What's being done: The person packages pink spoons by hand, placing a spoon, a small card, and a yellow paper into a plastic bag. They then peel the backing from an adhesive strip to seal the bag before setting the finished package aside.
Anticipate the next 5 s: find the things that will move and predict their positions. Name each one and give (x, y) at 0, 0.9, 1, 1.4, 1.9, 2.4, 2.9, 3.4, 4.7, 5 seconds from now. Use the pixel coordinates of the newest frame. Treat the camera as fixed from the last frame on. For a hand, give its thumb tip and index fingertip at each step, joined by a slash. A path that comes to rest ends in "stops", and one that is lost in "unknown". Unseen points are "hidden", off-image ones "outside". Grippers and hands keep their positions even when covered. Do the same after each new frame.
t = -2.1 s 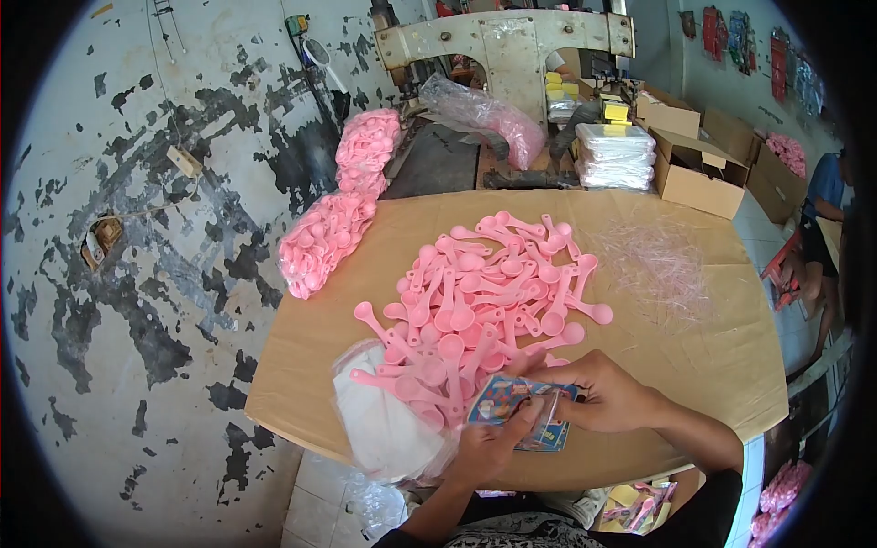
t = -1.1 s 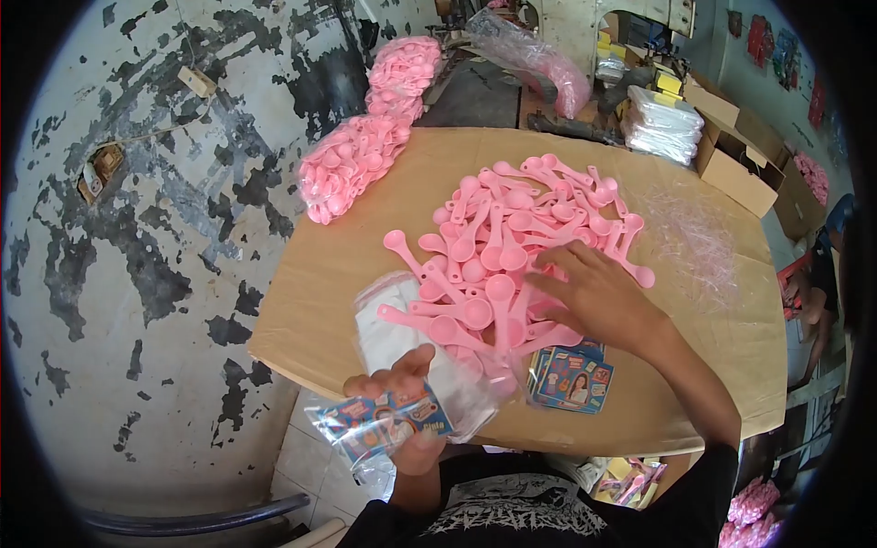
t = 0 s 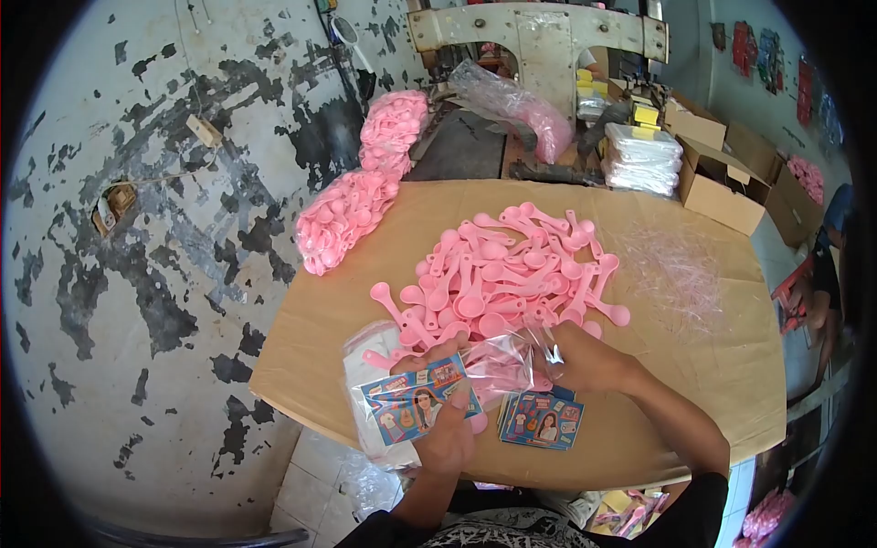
clear plastic bag: (455, 386) (465, 380) (471, 380) (538, 359) (577, 356) (565, 389) (568, 410) (560, 417) (559, 397) (557, 393)
blue picture card with yellow back: (419, 400) (438, 390) (443, 389) (514, 368) (588, 382) (564, 419) (560, 445) (545, 451) (555, 415) (549, 415)
pink plastic spoon: hidden (583, 326) (579, 335) (563, 364) (570, 364) (560, 389) (570, 413) (557, 417) (558, 387) (555, 385)
thin adhesive backing strip: hidden hidden hidden hidden hidden hidden hidden hidden (583, 354) (669, 292)
left hand: (467, 393)/(419, 360) (472, 389)/(429, 351) (473, 390)/(432, 351) (501, 392)/(493, 331) (580, 408)/(575, 363) (542, 370)/(554, 342) (563, 391)/(561, 348) (553, 398)/(557, 362) (540, 378)/(551, 361) (534, 373)/(545, 356)
right hand: (536, 365)/(520, 356) (607, 323)/(595, 309) (606, 337)/(593, 314) (593, 363)/(590, 345) (609, 315)/(612, 282) (574, 342)/(572, 312) (580, 358)/(578, 336) (573, 366)/(582, 356) (585, 375)/(576, 360) (695, 303)/(680, 296)

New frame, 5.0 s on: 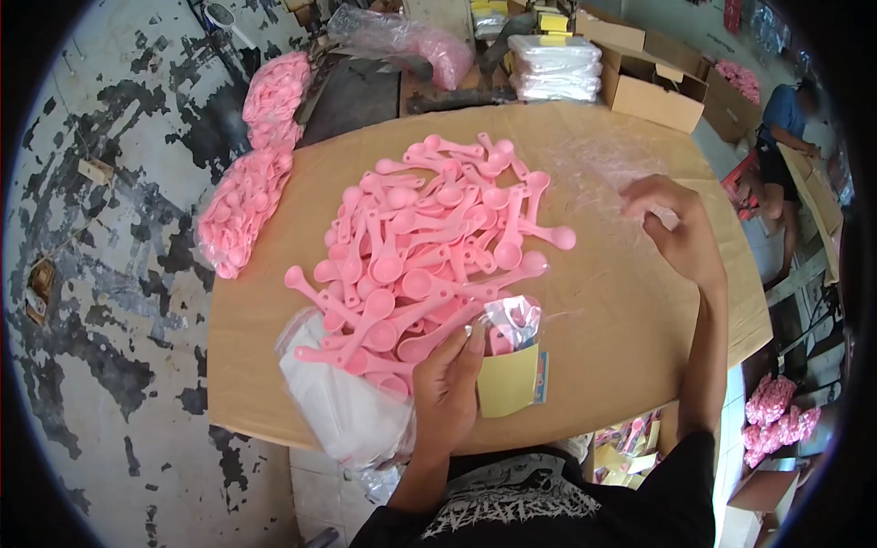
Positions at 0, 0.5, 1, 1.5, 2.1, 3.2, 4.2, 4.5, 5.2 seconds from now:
clear plastic bag: (510, 353) (508, 360) (529, 361) (531, 383) (607, 401) hidden hidden hidden hidden
blue picture card with yellow back: (507, 381) (509, 384) (533, 378) (532, 396) (605, 414) hidden hidden hidden hidden
pink plastic spoon: (504, 344) (504, 349) (521, 343) (527, 359) hidden hidden hidden hidden hidden
clear plastic bag: hidden hidden hidden hidden hidden (331, 395) (378, 410) (413, 421) (338, 398)
left hand: (475, 336)/(484, 312) (479, 337)/(493, 305) (497, 349)/(505, 321) (489, 361)/(515, 350) (479, 461)/(469, 431) (364, 494)/(390, 484) (302, 424)/(333, 375) (389, 443)/(391, 369) (378, 425)/(390, 387)
right hand: (653, 215)/(634, 209) (527, 349)/(508, 320) (547, 329)/(529, 313) (585, 348)/(563, 362) (620, 383)/(599, 365) (329, 391)/(309, 377) (398, 428)/(388, 416) (415, 430)/(405, 419) (461, 427)/(458, 392)

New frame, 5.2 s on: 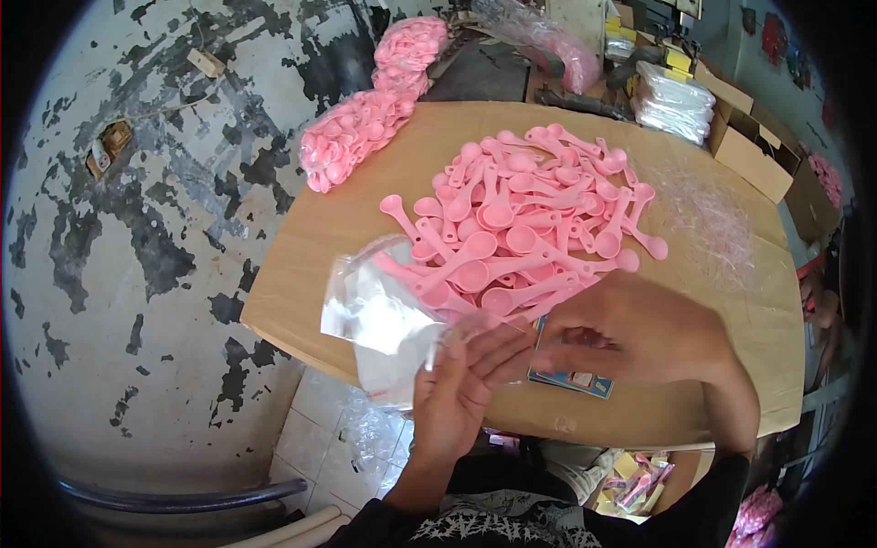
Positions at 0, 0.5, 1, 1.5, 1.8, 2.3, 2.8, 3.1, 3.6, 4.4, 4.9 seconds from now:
clear plastic bag: (411, 318) (397, 332) (425, 331) (437, 341) (450, 348) (459, 384) (379, 368) (371, 354) (441, 358) (452, 343) (609, 293)
blue picture card with yellow back: hidden (571, 314) (515, 342) (493, 327) (450, 351) (428, 380) (361, 368) (334, 362) (392, 369) (398, 354) (579, 307)
pink plastic spoon: hidden hidden hidden hidden hidden hidden hidden (535, 265) (470, 369) (465, 348) (589, 304)
left hand: (456, 350)/(484, 311) (453, 351)/(463, 324) (454, 351)/(471, 325) (426, 344)/(446, 320) (435, 352)/(451, 328) (392, 387)/(420, 317) (415, 378)/(365, 318) (377, 360)/(339, 311) (415, 382)/(414, 311) (436, 368)/(424, 298) (556, 418)/(484, 267)
right hand: (553, 368)/(551, 338) (588, 342)/(601, 325) (521, 357)/(506, 342) (509, 343)/(497, 329) (475, 356)/(459, 343) (461, 390)/(459, 374) (521, 279)/(526, 256) (553, 274)/(557, 260) (489, 390)/(473, 347) (455, 368)/(478, 309) (687, 247)/(701, 236)

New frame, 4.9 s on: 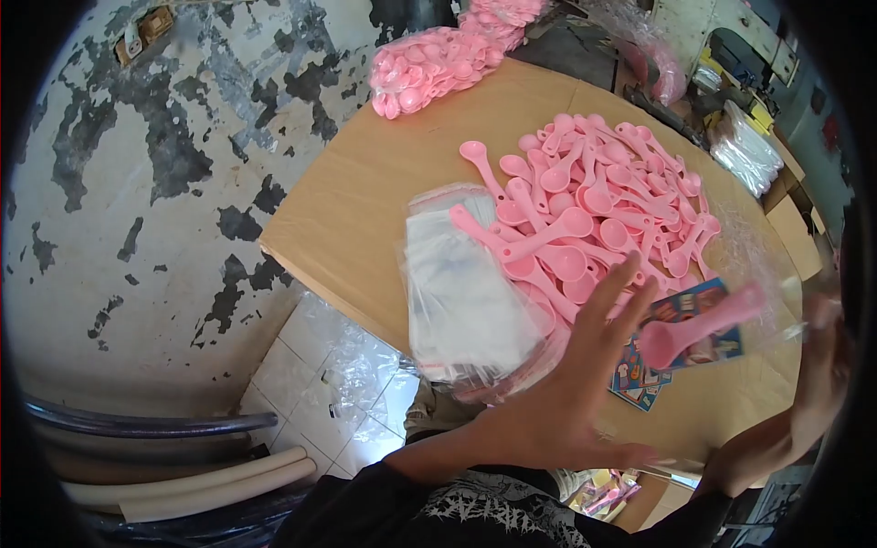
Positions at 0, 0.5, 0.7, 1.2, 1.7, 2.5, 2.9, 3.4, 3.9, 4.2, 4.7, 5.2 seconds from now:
clear plastic bag: (713, 321) (674, 367) (654, 362) (663, 380) (666, 379) (656, 399) (650, 394) (638, 381) (691, 273) (659, 298) (645, 306) (648, 295)
blue picture card with yellow back: (689, 326) (654, 410) (643, 394) (644, 418) (638, 425) (629, 435) (631, 429) (604, 426) (673, 308) (651, 320) (637, 323) (640, 307)
pink plastic spoon: (699, 326) (677, 372) (658, 362) (657, 394) (658, 396) (650, 411) (647, 408) (630, 401) hidden hidden hidden (667, 275)
thin adhesive backing strip: hidden hidden hidden hidden hidden hidden hidden (708, 315) (784, 249) hidden hidden hidden
left hand: (656, 432)/(653, 267) (668, 412)/(680, 384) (654, 349)/(664, 312) (651, 359)/(646, 326) (661, 368)/(666, 329) (647, 369)/(659, 327) (638, 371)/(637, 327) (640, 359)/(655, 324) (704, 190)/(711, 203) (685, 223)/(690, 216) (657, 266)/(665, 262) (648, 253)/(659, 259)
right hand: (792, 308)/(800, 302) (688, 311)/(698, 236) (682, 323)/(678, 272) (675, 332)/(682, 300) (682, 320)/(688, 308) (677, 335)/(694, 318) (672, 349)/(686, 326) (703, 326)/(732, 314) (790, 272)/(793, 247) (686, 274)/(682, 256) (677, 292)/(673, 268) (688, 298)/(680, 284)

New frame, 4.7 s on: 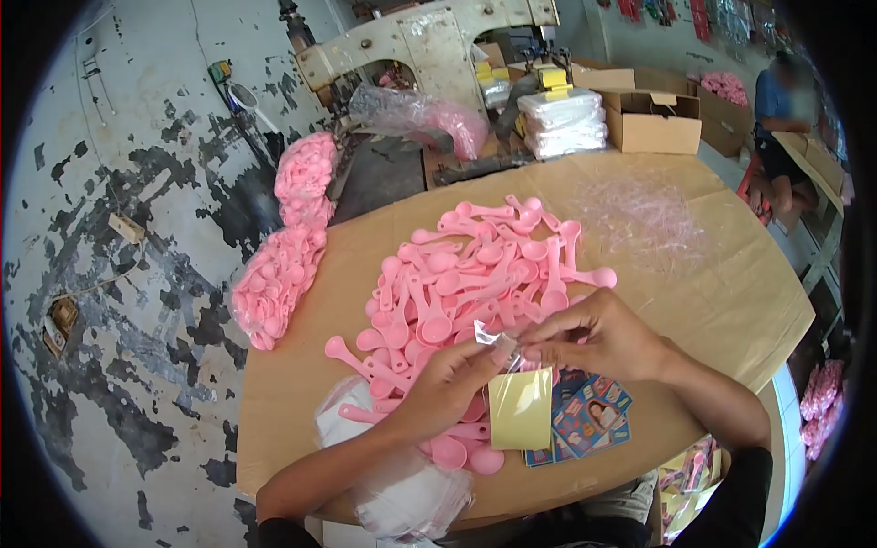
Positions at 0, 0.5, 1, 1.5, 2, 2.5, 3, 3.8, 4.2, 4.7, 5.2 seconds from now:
clear plastic bag: (518, 390) (508, 386) (506, 397) (574, 363) hidden hidden hidden hidden hidden hidden hidden
blue picture card with yellow back: (521, 408) (507, 401) (505, 408) (578, 375) hidden hidden hidden hidden hidden hidden hidden
clear plastic bag: hidden hidden hidden hidden hidden (385, 465) (429, 398) (381, 354) (372, 345) (396, 352) (433, 391)
blue picture card with yellow back: hidden hidden hidden hidden hidden hidden hidden (484, 346) (440, 342) (420, 357) (401, 394)
left hand: (502, 354)/(519, 333) (484, 354)/(500, 348) (483, 371)/(496, 368) (457, 335)/(463, 296) (397, 358)/(406, 345) (385, 514)/(386, 502) (432, 369)/(463, 343) (395, 338)/(411, 321) (386, 334)/(402, 312) (426, 358)/(434, 330) (456, 417)/(435, 369)
right hand: (539, 356)/(523, 339) (556, 350)/(527, 356) (533, 347)/(522, 333) (579, 319)/(562, 297) (500, 474)/(503, 452) (423, 454)/(427, 439) (492, 410)/(485, 382) (493, 361)/(497, 355) (444, 354)/(452, 350) (439, 363)/(446, 371) (459, 394)/(460, 385)

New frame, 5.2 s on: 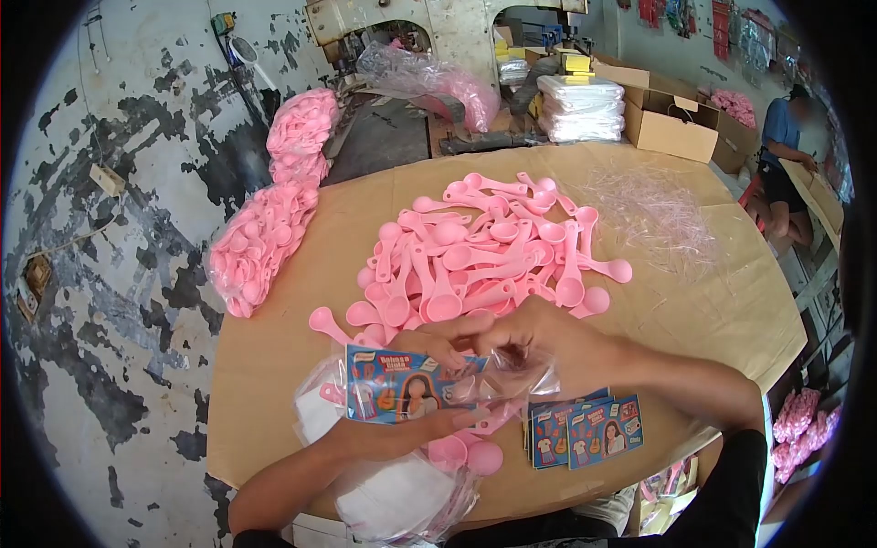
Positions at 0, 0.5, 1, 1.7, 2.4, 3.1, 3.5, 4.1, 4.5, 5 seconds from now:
clear plastic bag: (449, 384) (403, 325) (404, 332) (446, 249) (494, 405) (473, 415) (471, 419) (476, 425) (471, 426) (480, 396)
blue picture card with yellow back: (411, 386) (372, 330) (373, 336) (430, 272) (499, 428) (477, 441) (473, 442) (476, 449) (472, 448) (484, 436)
pink plastic spoon: hidden (582, 261) (495, 320) (436, 277) (483, 385) (471, 389) (469, 386) (474, 395) (470, 394) (471, 382)
left hand: (476, 416)/(461, 360) (422, 342)/(402, 286) (428, 352)/(401, 289) (471, 410)/(392, 261) (452, 360)/(470, 334) (453, 361)/(469, 338) (454, 366)/(468, 344) (459, 369)/(471, 340) (460, 365)/(469, 361) (447, 352)/(471, 322)
right hand: (478, 388)/(477, 377) (602, 251)/(589, 242) (531, 321)/(514, 306) (470, 230)/(488, 231) (478, 339)/(457, 284) (468, 338)/(463, 321) (485, 340)/(488, 324) (484, 337)/(473, 319) (478, 353)/(475, 330) (520, 237)/(516, 233)

